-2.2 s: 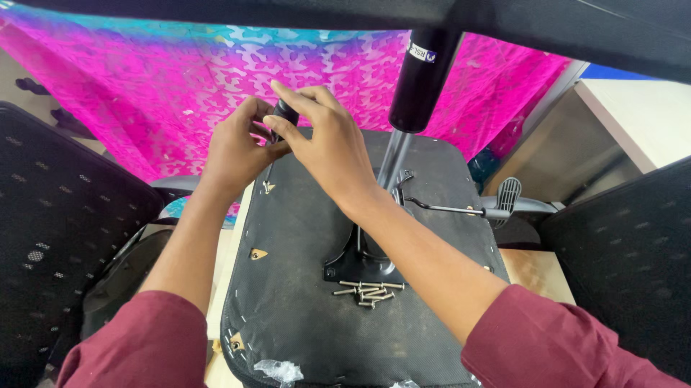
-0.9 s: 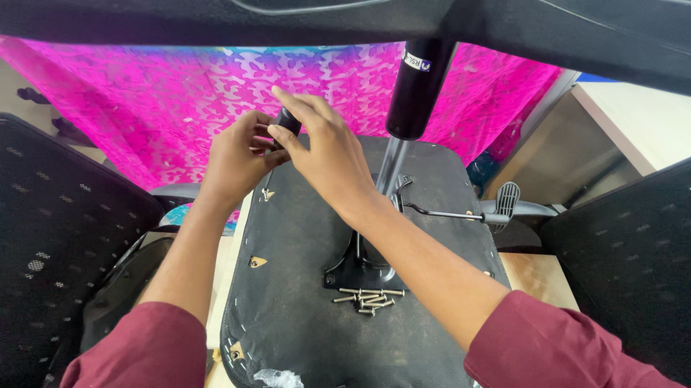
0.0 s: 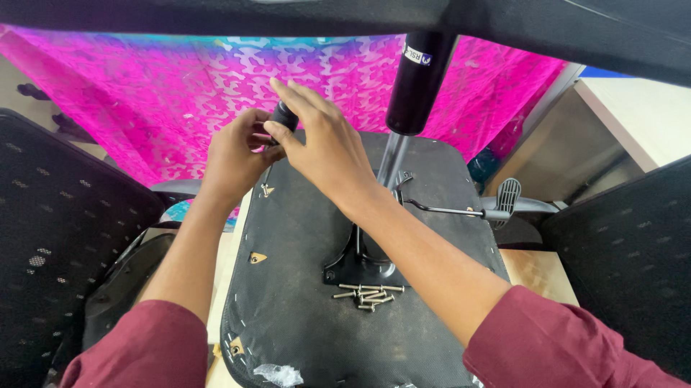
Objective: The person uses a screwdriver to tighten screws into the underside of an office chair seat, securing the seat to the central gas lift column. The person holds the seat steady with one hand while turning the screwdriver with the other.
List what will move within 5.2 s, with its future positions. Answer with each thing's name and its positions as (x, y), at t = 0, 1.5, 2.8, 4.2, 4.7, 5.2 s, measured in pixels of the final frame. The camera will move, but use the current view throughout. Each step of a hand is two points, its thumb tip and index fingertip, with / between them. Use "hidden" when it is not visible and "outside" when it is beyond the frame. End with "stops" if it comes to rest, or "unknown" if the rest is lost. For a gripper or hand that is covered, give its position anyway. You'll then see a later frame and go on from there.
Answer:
black-handled screwdriver: (281, 122) (278, 127) (280, 129) (329, 152) stops
silver screw: (266, 190) (266, 190) (266, 190) (262, 184) (259, 182) (261, 174)
left hand: (286, 149)/(273, 121) (291, 155)/(272, 130) (292, 160)/(270, 125) (270, 188)/(268, 175) (269, 185)/(257, 182) (271, 174)/(258, 178)
right hand: (268, 123)/(272, 74) (276, 133)/(269, 95) (275, 127)/(269, 95) (339, 142)/(345, 113) stops

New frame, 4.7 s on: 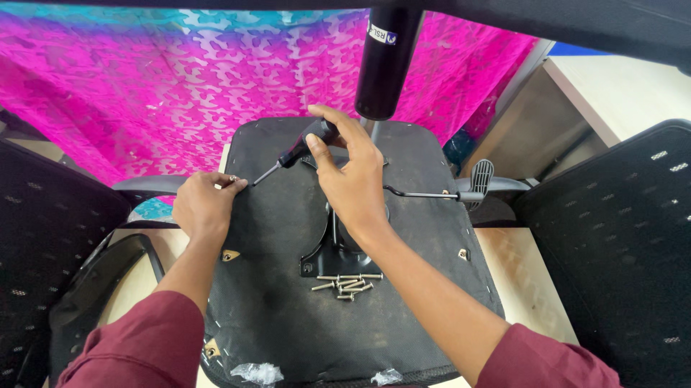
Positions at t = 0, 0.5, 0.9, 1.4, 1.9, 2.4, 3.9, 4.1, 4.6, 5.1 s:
black-handled screwdriver: (299, 150) (298, 149) (314, 153) (416, 215) (443, 273) stops
silver screw: (231, 180) (231, 173) (268, 222) hidden hidden hidden (405, 264) (406, 270) (400, 256) (404, 258)
left hand: (243, 183)/(230, 181) (243, 172)/(229, 176) (280, 227)/(266, 212) (306, 277)/(305, 262) (306, 276)/(307, 263) (356, 295)/(350, 280) (402, 265)/(410, 253) (409, 273)/(408, 263) (403, 259)/(398, 254) (412, 263)/(403, 255)
right hand: (310, 140)/(313, 108) (308, 138)/(314, 107) (330, 128)/(338, 96) (471, 180)/(465, 167) (472, 224)/(468, 237) (465, 225)/(466, 235) (462, 224)/(463, 235) (463, 224)/(464, 234) (465, 224)/(467, 235) (470, 225)/(468, 233)

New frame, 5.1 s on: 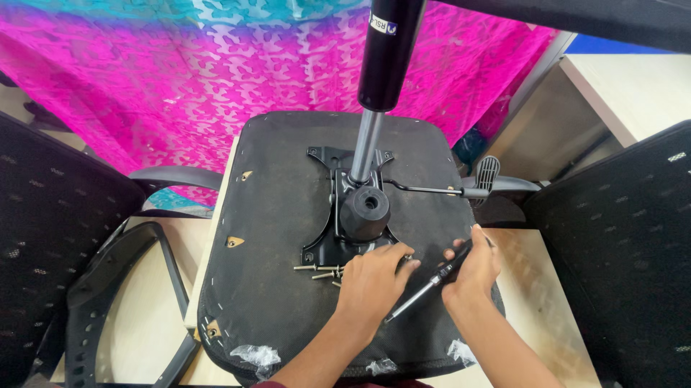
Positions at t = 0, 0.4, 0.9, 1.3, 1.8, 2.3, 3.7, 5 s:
black-handled screwdriver: (447, 271) (477, 223) (467, 215) (454, 214) (445, 213) (446, 218) (444, 217) (453, 211)
left hand: (416, 262)/(407, 254) (413, 260)/(410, 249) (408, 258)/(407, 249) (413, 258)/(406, 250) (411, 255)/(407, 249) (410, 258)/(408, 252) (454, 237)/(435, 189) (453, 234)/(444, 210)
right hand: (478, 227)/(475, 235) (519, 178)/(530, 165) (491, 177)/(512, 160) (489, 185)/(489, 156) (464, 180)/(468, 158) (452, 183)/(463, 167) (449, 188)/(460, 165) (484, 194)/(471, 167)

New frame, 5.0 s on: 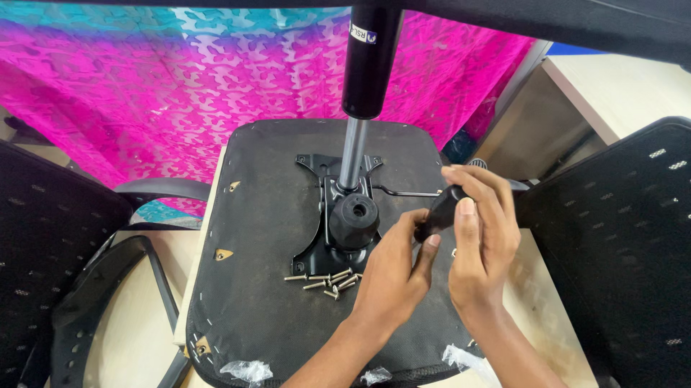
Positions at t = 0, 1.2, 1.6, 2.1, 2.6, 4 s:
black-handled screwdriver: (435, 218) (424, 225) (421, 229) (426, 214) (422, 228) (424, 229)
left hand: (437, 239)/(428, 216) (438, 249)/(417, 202) (434, 241)/(421, 209) (429, 233)/(421, 194) (432, 238)/(417, 206) (431, 242)/(420, 211)
right hand: (462, 201)/(448, 175) (435, 196)/(441, 175) (426, 198)/(437, 180) (445, 204)/(435, 179) (427, 197)/(434, 178) (423, 201)/(435, 183)

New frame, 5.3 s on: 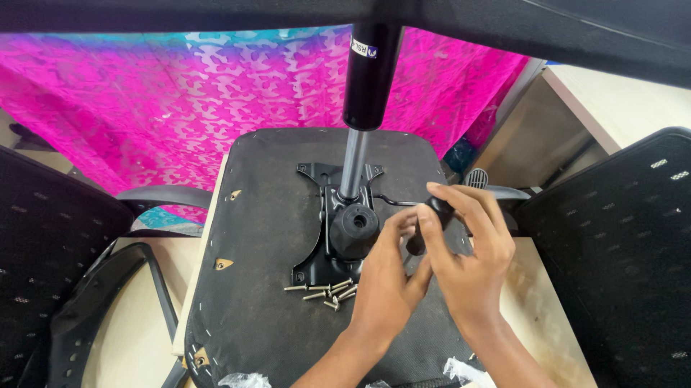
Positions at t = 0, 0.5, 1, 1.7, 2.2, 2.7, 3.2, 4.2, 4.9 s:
left hand: (432, 254)/(413, 212) (431, 244)/(421, 223) (432, 249)/(410, 203) (432, 257)/(412, 209) (430, 252)/(416, 229) (428, 244)/(419, 222) (431, 257)/(414, 225) (432, 254)/(418, 231) (431, 256)/(416, 219)
right hand: (427, 209)/(434, 186) (436, 209)/(430, 184) (433, 207)/(436, 185) (437, 210)/(438, 189) (426, 214)/(432, 195) (441, 217)/(434, 197) (427, 212)/(433, 193) (430, 216)/(443, 198) (432, 213)/(439, 193)

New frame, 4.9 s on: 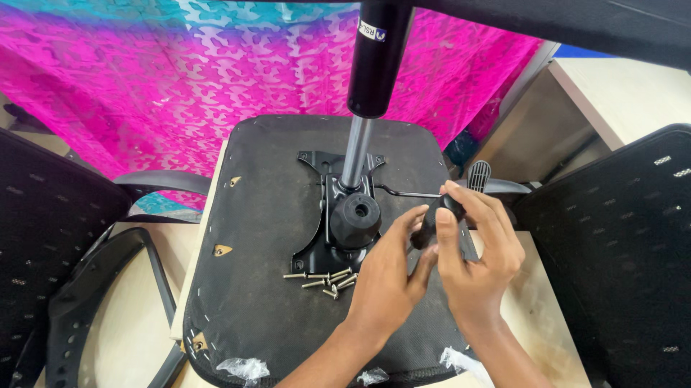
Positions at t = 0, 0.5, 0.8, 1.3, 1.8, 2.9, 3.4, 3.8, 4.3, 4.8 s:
black-handled screwdriver: (428, 228) (425, 234) (431, 224) (432, 227) (424, 234) (436, 219) (354, 219) (345, 225) (338, 219) (317, 219)
silver screw: (295, 276) (295, 276) (295, 276) (295, 276) (295, 276) (296, 273) (298, 277) (296, 252) (289, 260) (297, 258)
left hand: (438, 250)/(423, 212) (435, 251)/(420, 221) (433, 244)/(425, 221) (432, 249)/(422, 227) (433, 250)/(418, 228) (305, 277)/(301, 264) (296, 277)/(292, 274) (294, 251)/(296, 235) (297, 262)/(292, 253) (303, 263)/(293, 256)
right hand: (442, 206)/(449, 186) (432, 208)/(449, 191) (447, 216)/(448, 192) (452, 217)/(453, 198) (430, 211)/(450, 194) (450, 183)/(474, 157) (364, 192)/(383, 148) (356, 192)/(374, 157) (347, 191)/(363, 156) (308, 197)/(318, 161)

